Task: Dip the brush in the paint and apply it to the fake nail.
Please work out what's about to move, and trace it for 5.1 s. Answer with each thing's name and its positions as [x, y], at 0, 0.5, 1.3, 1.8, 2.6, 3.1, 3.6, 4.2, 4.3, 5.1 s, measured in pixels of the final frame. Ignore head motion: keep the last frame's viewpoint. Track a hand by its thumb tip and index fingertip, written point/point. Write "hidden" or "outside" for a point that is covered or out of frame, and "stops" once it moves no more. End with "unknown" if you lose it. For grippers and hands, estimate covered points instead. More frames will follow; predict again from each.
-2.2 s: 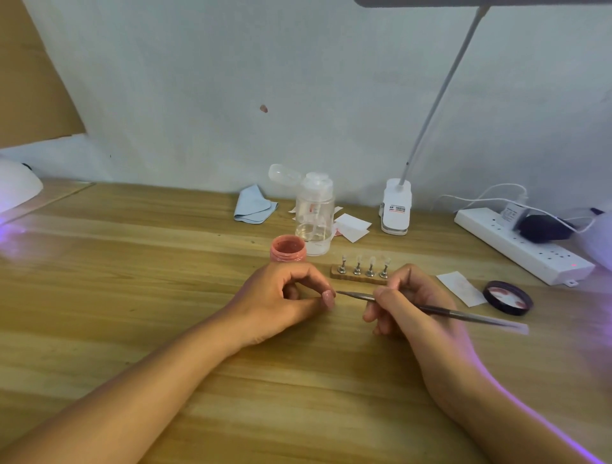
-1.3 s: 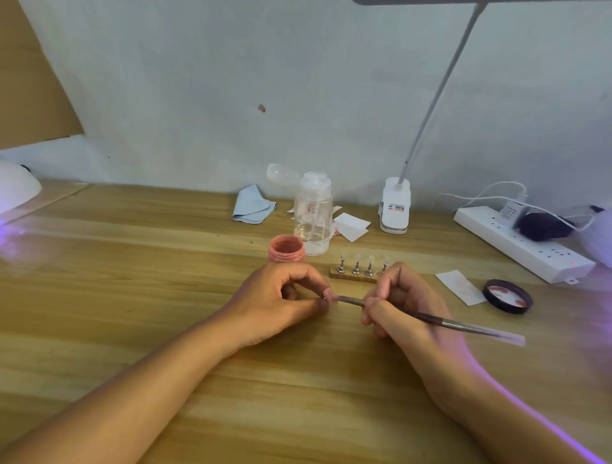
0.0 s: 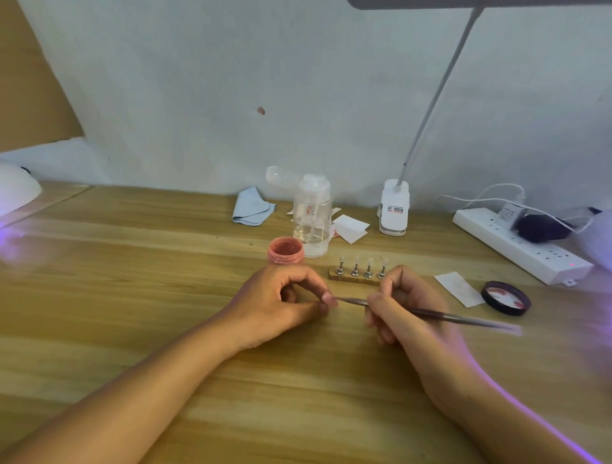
right hand: [363, 298]/[385, 304] [366, 296]/[374, 297] [360, 305]/[368, 309] [360, 303]/[368, 307] [363, 298]/[372, 305] [361, 298]/[370, 305] [366, 299]/[374, 303] stops

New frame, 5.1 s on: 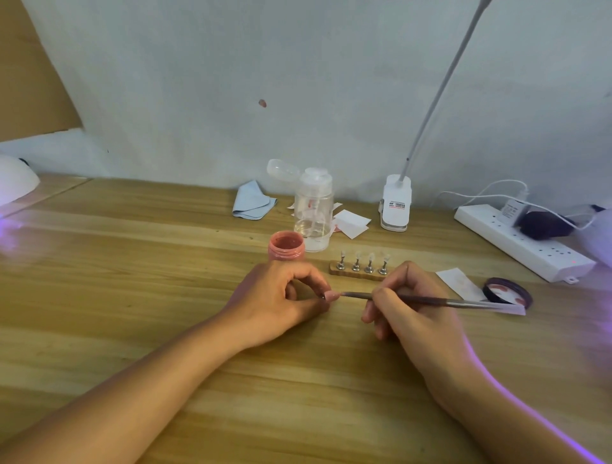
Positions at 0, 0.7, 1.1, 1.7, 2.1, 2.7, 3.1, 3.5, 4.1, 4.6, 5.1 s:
nail art brush: [431, 301] [440, 301] [426, 303] [440, 298] [456, 300] [407, 315] [407, 318] [418, 310] [447, 275] [428, 276] [401, 277]
fake nail on metal peg: [331, 296] [331, 292] [334, 292] [331, 288] [331, 287] [352, 275] [358, 286] [365, 281] [411, 260] [404, 260] hidden
left hand: [340, 299]/[329, 299] [331, 303]/[333, 296] [329, 302]/[338, 295] [328, 299]/[334, 290] [330, 297]/[337, 291] [348, 284]/[359, 279] [363, 292]/[354, 275] [362, 284]/[349, 274] [342, 292]/[341, 259] [337, 292]/[343, 266] [339, 291]/[342, 268]
right hand: [372, 295]/[378, 296] [376, 287]/[382, 290] [365, 286]/[371, 295] [380, 289]/[388, 298] [393, 269]/[396, 279] [354, 298]/[373, 266] [353, 290]/[380, 265] [356, 288]/[386, 258] [407, 271]/[427, 255] [396, 270]/[413, 248] [385, 271]/[389, 250]

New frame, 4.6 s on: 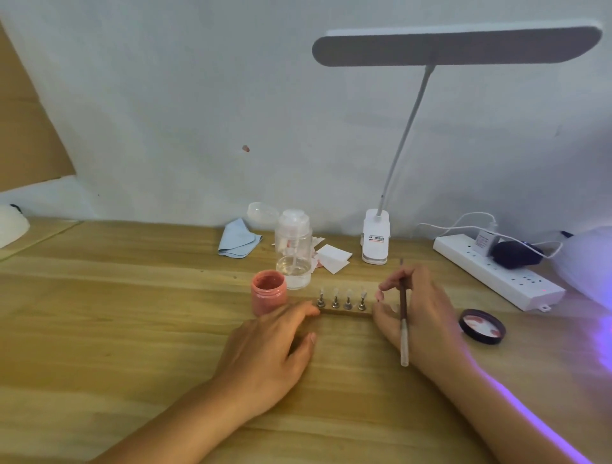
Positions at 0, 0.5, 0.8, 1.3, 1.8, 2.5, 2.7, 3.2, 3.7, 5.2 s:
nail art brush: [404, 312] [378, 314] [376, 347] [390, 357] [411, 359] [400, 366] [398, 363] [415, 360] [376, 336] [402, 356]
fake nail on metal peg: [362, 301] [362, 301] [348, 323] [325, 333] [324, 335] [325, 336] [324, 334] [324, 336] [322, 335] [318, 333]
left hand: [316, 331]/[322, 305] [318, 331]/[321, 306] [333, 345]/[330, 310] [325, 339]/[327, 334] [323, 342]/[319, 342] [324, 343]/[321, 343] [323, 343]/[321, 344] stops
right hand: [373, 307]/[388, 285] [363, 308]/[364, 288] [340, 332]/[361, 307] [364, 304]/[365, 280] [348, 341]/[351, 333] [337, 349]/[342, 346] [341, 344]/[346, 342] [344, 344]/[349, 345] [336, 320]/[318, 306] [347, 341]/[351, 341]

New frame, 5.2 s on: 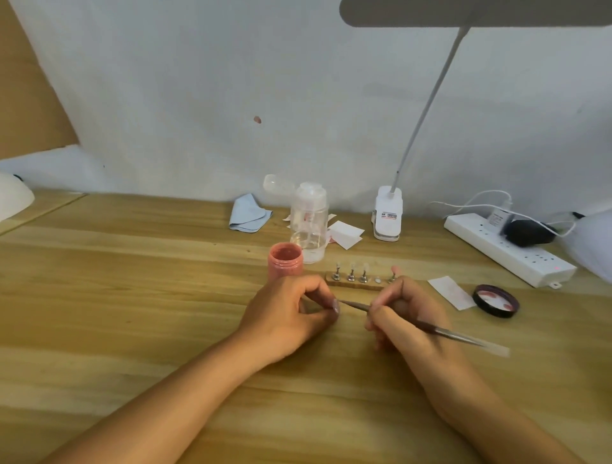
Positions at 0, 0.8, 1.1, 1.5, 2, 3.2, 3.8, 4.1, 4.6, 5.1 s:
nail art brush: [424, 326] [419, 329] [426, 332] [429, 327] [428, 325] [433, 332] [442, 321] [489, 296] [461, 301] [436, 314]
wooden nail stand holder: [363, 284] [363, 284] [363, 284] [363, 284] [363, 284] [363, 284] [363, 284] [369, 284] [378, 297] [381, 306]
fake nail on metal peg: [336, 305] [343, 306] [341, 308] [342, 308] [340, 309] [402, 294] [407, 290] [465, 267] [447, 278] [423, 296]
left hand: [338, 314]/[334, 315] [338, 315]/[340, 315] [337, 315]/[337, 314] [340, 316]/[336, 314] [340, 315]/[335, 314] [357, 298]/[369, 291] [366, 289]/[364, 281] [350, 299]/[331, 260] [356, 301]/[349, 289] [353, 308]/[353, 292]
right hand: [367, 312]/[372, 312] [369, 313]/[376, 313] [368, 311]/[376, 314] [373, 309]/[379, 313] [375, 309]/[380, 313] [362, 306]/[393, 280] [369, 304]/[404, 278] [414, 278]/[454, 256] [408, 289]/[431, 260] [403, 310]/[407, 279]

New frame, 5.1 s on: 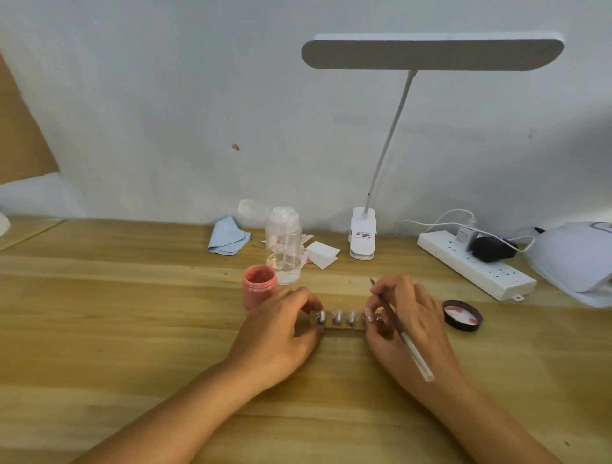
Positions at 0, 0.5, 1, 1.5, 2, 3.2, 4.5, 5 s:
nail art brush: [401, 329] [402, 327] [384, 350] [382, 352] [381, 351] [303, 244] [389, 334] [385, 340]
wooden nail stand holder: [351, 323] [348, 320] [345, 320] [342, 321] [343, 306] [337, 309] stops
fake nail on metal peg: [352, 318] [352, 318] [356, 320] [355, 323] [363, 333] [267, 316] [302, 323] [307, 322]
left hand: [324, 326]/[324, 311] [317, 322]/[321, 305] [323, 322]/[326, 306] [321, 317]/[316, 295] [332, 310]/[322, 285] [300, 319]/[303, 317] [316, 328]/[316, 322] [316, 329]/[311, 325]
right hand: [371, 327]/[372, 296] [366, 334]/[377, 288] [357, 333]/[361, 306] [356, 328]/[360, 306] [353, 323]/[364, 302] [277, 245]/[281, 251] [342, 310]/[350, 322] [333, 318]/[347, 326]

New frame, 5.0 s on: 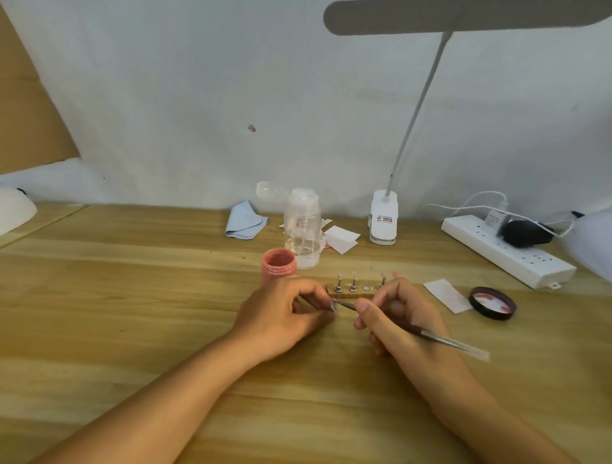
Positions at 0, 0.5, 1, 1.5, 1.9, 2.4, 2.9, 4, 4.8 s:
nail art brush: [411, 328] [409, 284] [297, 239] [390, 275] [409, 301] [313, 229] [403, 278] [413, 312] [413, 316]
right hand: [355, 304]/[370, 313] [360, 273]/[356, 266] [279, 250]/[285, 252] [357, 262]/[353, 271] [367, 281]/[374, 291] [285, 235]/[293, 237] [357, 263]/[356, 268] [356, 296]/[366, 306] [357, 301]/[366, 306]

